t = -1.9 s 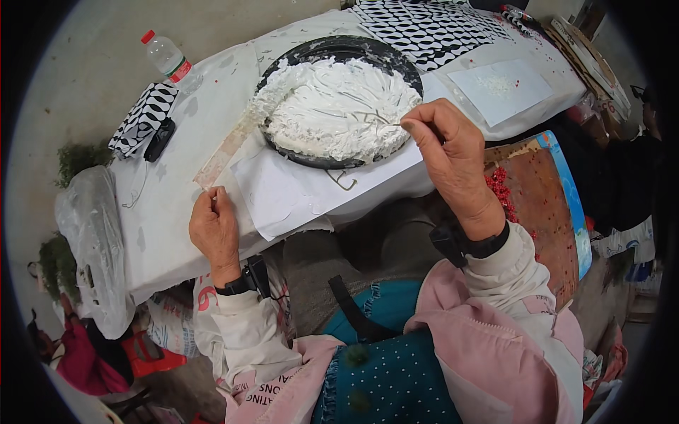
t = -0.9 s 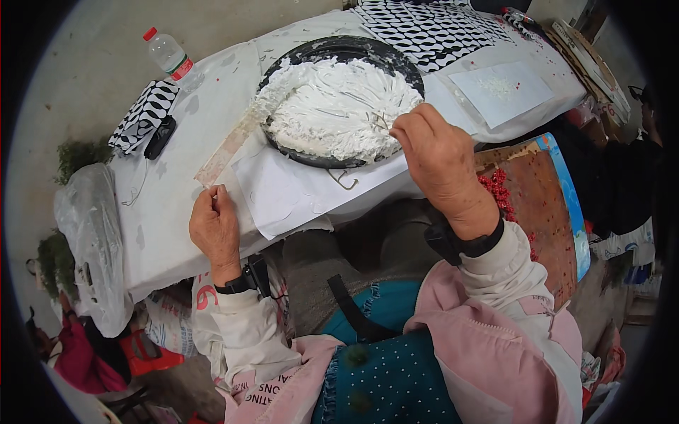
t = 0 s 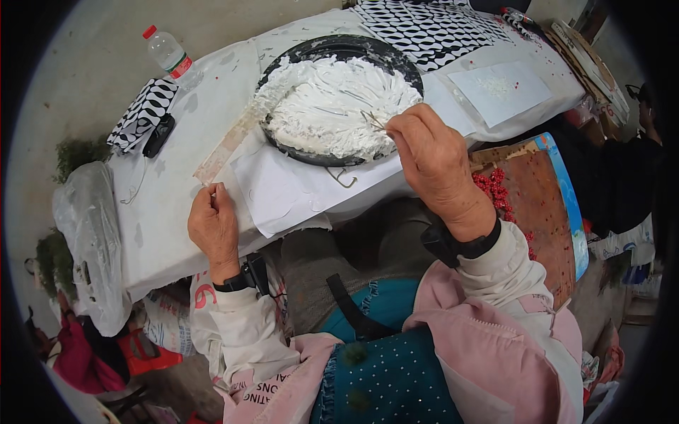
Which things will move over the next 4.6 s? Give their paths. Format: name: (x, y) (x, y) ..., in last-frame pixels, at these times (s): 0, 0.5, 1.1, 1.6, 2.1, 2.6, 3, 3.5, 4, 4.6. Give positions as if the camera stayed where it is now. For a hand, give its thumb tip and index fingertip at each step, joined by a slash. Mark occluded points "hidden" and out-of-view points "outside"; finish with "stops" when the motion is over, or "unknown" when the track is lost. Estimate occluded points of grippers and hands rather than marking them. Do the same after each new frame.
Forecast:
thin branched twig: (375, 122) (372, 126) (367, 127) (363, 127) (363, 127) (368, 135) (368, 135) (376, 129) (387, 123) (403, 104)
right hand: (399, 133)/(396, 127) (400, 136)/(393, 131) (394, 138)/(391, 132) (388, 144)/(384, 139) (385, 149)/(383, 144) (425, 116)/(426, 109) (403, 143)/(405, 134) (402, 138)/(405, 133) (413, 141)/(418, 137) (429, 118)/(433, 114)

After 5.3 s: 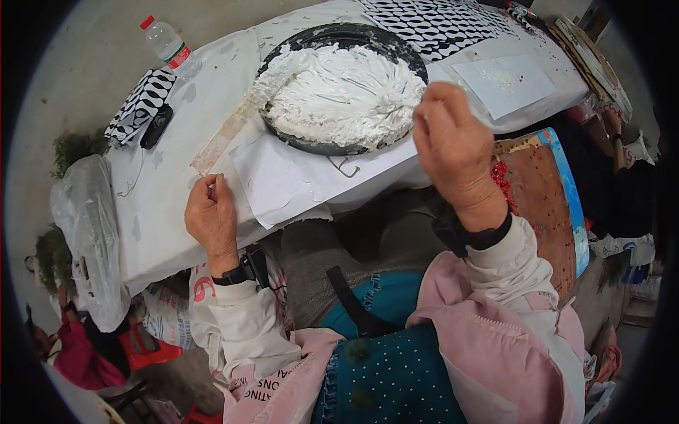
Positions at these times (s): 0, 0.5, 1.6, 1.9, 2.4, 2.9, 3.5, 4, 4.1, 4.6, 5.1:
thin branched twig: (397, 107) (391, 121) (396, 129) stops
right hand: (425, 118)/(423, 113) (423, 130)/(427, 126) (456, 118)/(441, 93) (459, 123)/(442, 93) (493, 125)/(484, 92) (498, 104)/(483, 80) (468, 93)/(452, 66) (476, 91)/(457, 56) (476, 94)/(458, 58) (476, 99)/(460, 70) (479, 105)/(462, 79)

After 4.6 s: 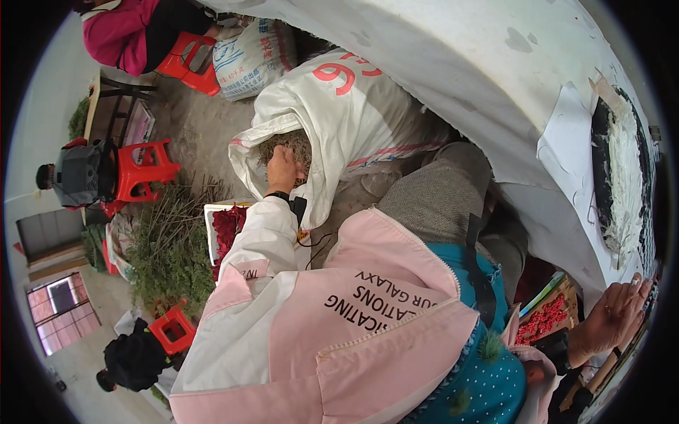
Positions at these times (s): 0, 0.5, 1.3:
left hand: (294, 151)/(292, 154) (292, 157)/(295, 155) (278, 167)/(276, 163)
right hand: (632, 299)/(642, 277) (627, 301)/(637, 279) (625, 302)/(631, 285)

